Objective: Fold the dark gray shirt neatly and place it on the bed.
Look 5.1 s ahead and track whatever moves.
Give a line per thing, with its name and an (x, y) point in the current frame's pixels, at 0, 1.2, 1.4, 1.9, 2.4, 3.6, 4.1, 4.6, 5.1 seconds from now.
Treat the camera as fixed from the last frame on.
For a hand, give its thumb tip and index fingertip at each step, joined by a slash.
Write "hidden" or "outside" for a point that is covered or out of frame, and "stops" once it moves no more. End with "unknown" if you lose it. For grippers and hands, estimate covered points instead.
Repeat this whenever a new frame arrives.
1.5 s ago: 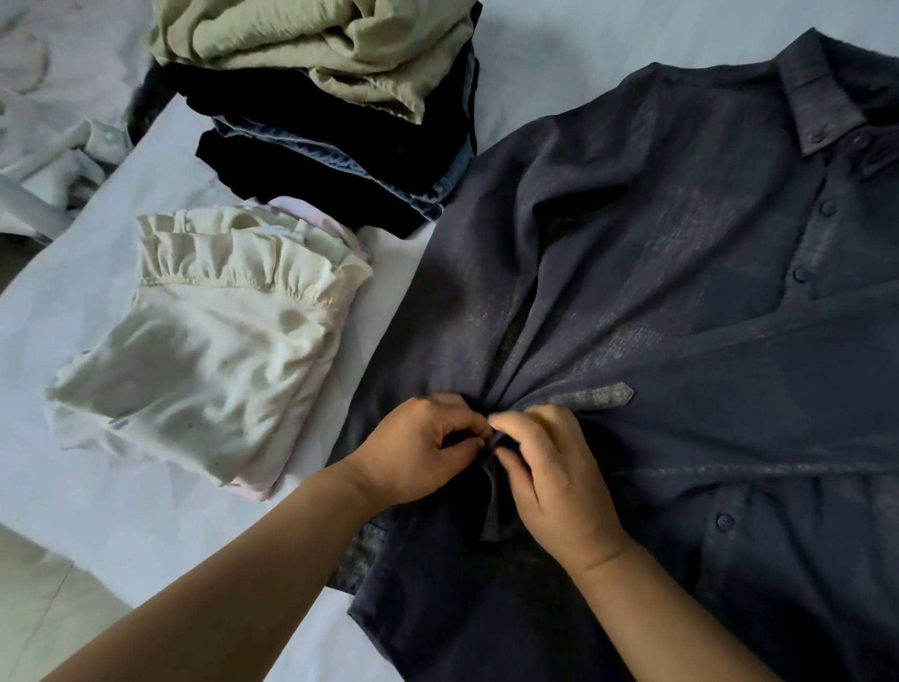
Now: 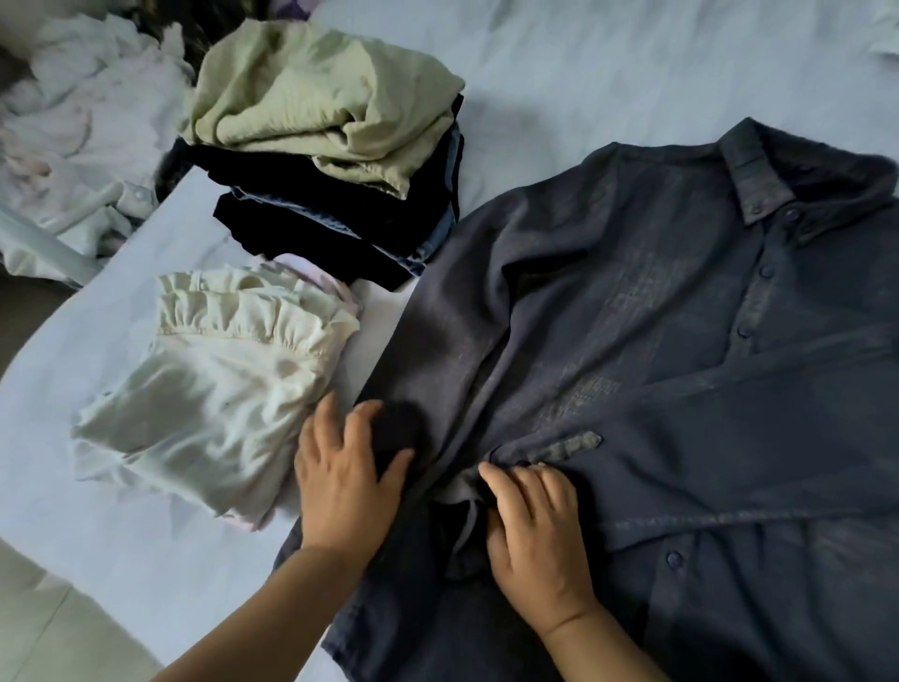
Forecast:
dark gray button-up shirt: (674, 450) (752, 475) (719, 465) (737, 471) (735, 428) (709, 340) (726, 347) (696, 368) (715, 389)
left hand: (409, 447)/(382, 409) (631, 453)/(634, 437) (618, 442)/(634, 414) (596, 384)/(590, 359) (554, 315)/(527, 260) (564, 151)/(558, 148) (592, 235)/(578, 184) (606, 210)/(641, 109) (700, 153)/(682, 168)
right hand: (496, 512)/(486, 463) (742, 677)/(745, 610) outside/(671, 611) outside (697, 322)/(687, 308) (638, 200)/(648, 173) (637, 293)/(635, 263) (847, 242)/outside outside

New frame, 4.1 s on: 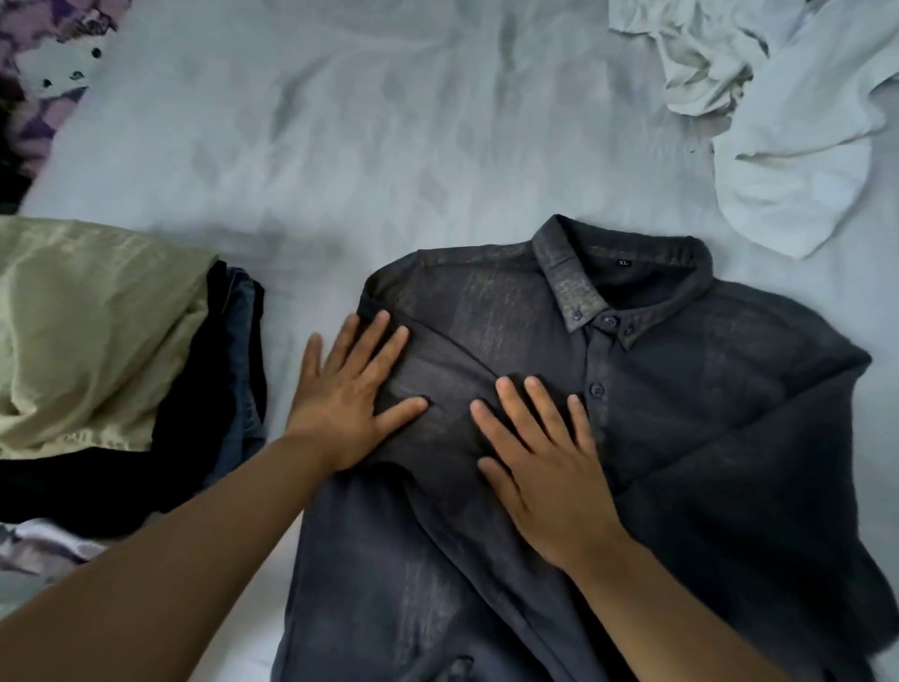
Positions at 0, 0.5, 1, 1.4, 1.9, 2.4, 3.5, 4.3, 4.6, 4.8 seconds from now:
dark gray button-up shirt: (590, 513) (573, 512) (582, 598) outside outside outside outside outside outside outside
left hand: (420, 400)/(399, 324) (444, 336)/(452, 219) (504, 308)/(491, 322) outside outside outside outside outside outside outside
right hand: (487, 454)/(483, 405) (691, 332)/(751, 269) (806, 362)/(794, 390) outside outside outside outside outside outside outside

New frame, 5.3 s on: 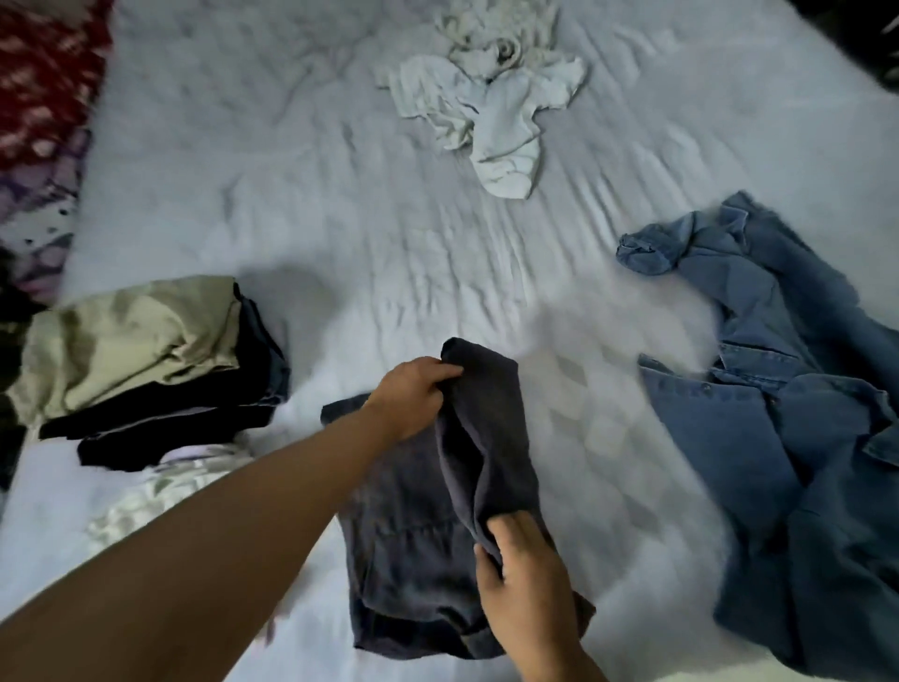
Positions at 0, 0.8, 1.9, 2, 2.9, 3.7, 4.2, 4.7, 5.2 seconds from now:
dark gray button-up shirt: (442, 506) (399, 510) (403, 533) (406, 529) (417, 520) (349, 337) (351, 336) (348, 332) (344, 324)
left hand: (434, 386)/(458, 362) (373, 488)/(376, 412) (402, 638)/(402, 541) (396, 636)/(403, 560) (372, 528)/(347, 466) (311, 347)/(269, 275) (342, 324)/(333, 293) (357, 329)/(344, 306) (475, 405)/(472, 381)
right hand: (467, 559)/(483, 537) (389, 618)/(426, 530) (451, 662)/(470, 619) (442, 651)/(453, 623) (455, 523)/(450, 449) (386, 328)/(374, 255) (358, 325)/(361, 304) (390, 345)/(401, 342) (562, 450)/(568, 423)

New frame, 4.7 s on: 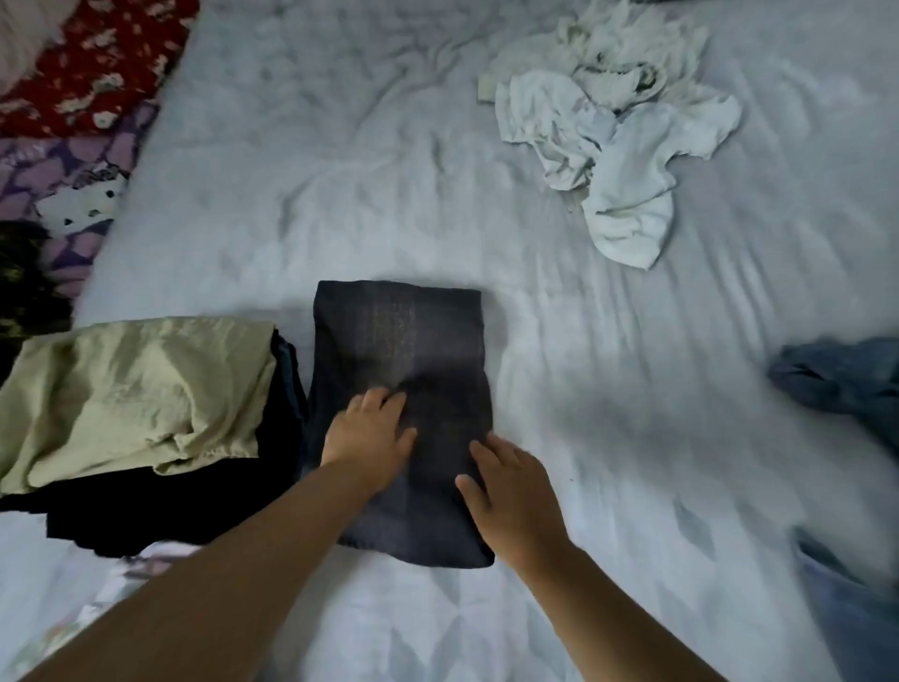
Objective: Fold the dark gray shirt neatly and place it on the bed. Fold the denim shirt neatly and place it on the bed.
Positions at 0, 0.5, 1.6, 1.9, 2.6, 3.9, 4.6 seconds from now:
dark gray button-up shirt: (403, 422) (420, 449) stops
blue denim shirt: (857, 520) (857, 520) outside outside hidden hidden hidden
left hand: (415, 422)/(402, 383) outside/(626, 661) outside outside unknown
right hand: (460, 470)/(469, 449) outside outside outside unknown

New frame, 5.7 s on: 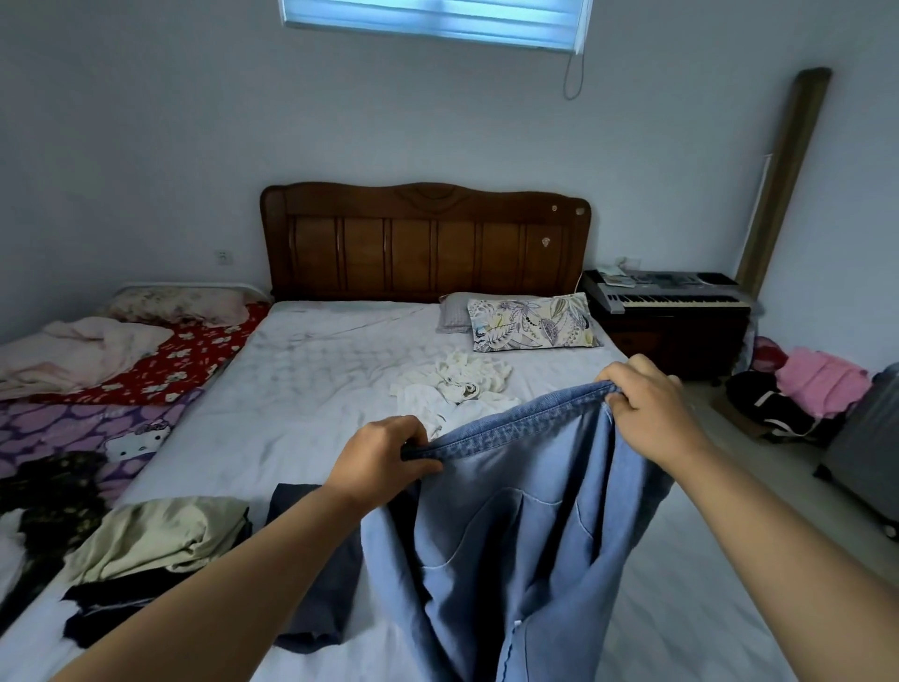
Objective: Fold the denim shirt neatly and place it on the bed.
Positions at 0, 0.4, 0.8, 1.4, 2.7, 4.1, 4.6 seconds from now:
blue denim shirt: (513, 541) (521, 533) (511, 524) (511, 530) (519, 544) (459, 467) (488, 454)
left hand: (436, 463)/(419, 449) (432, 413)/(419, 411) (431, 396)/(421, 396) (419, 423)/(429, 405) (442, 431)/(442, 426) (400, 278)/(381, 284) (410, 332)/(418, 303)
right hand: (616, 394)/(600, 392) (587, 397)/(591, 398) (590, 402)/(597, 401) (588, 424)/(584, 406) (570, 480)/(573, 451) (567, 310)/(578, 316) (548, 332)/(551, 311)

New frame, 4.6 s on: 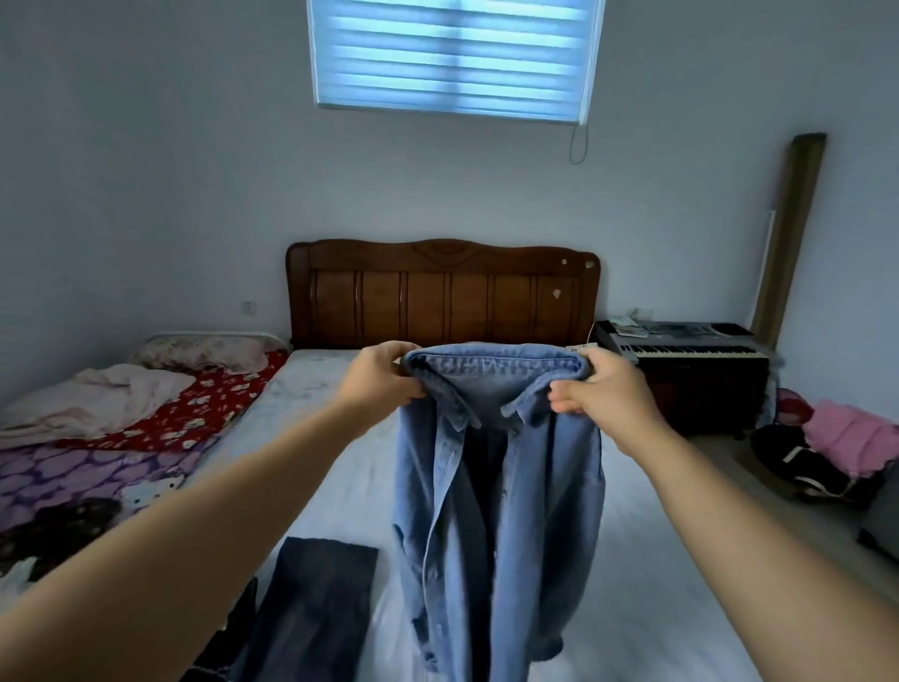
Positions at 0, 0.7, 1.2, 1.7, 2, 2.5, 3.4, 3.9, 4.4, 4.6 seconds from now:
blue denim shirt: (494, 513) (482, 535) (469, 570) (542, 506) (534, 549) (499, 573) (499, 620) (502, 653) (486, 621) (488, 632)
left hand: (420, 391)/(428, 363) (464, 342)/(449, 321) (466, 411)/(388, 373) (535, 395)/(475, 361) (512, 465)/(473, 454) (456, 508)/(446, 499) (478, 675)/(441, 660) outside (347, 606)/(354, 604) (331, 614)/(331, 616)
right hand: (551, 392)/(554, 372) (611, 339)/(623, 345) (611, 375)/(685, 402) (634, 368)/(693, 387) (568, 449)/(595, 454) (527, 500)/(531, 500) (480, 633)/(482, 641) outside outside outside

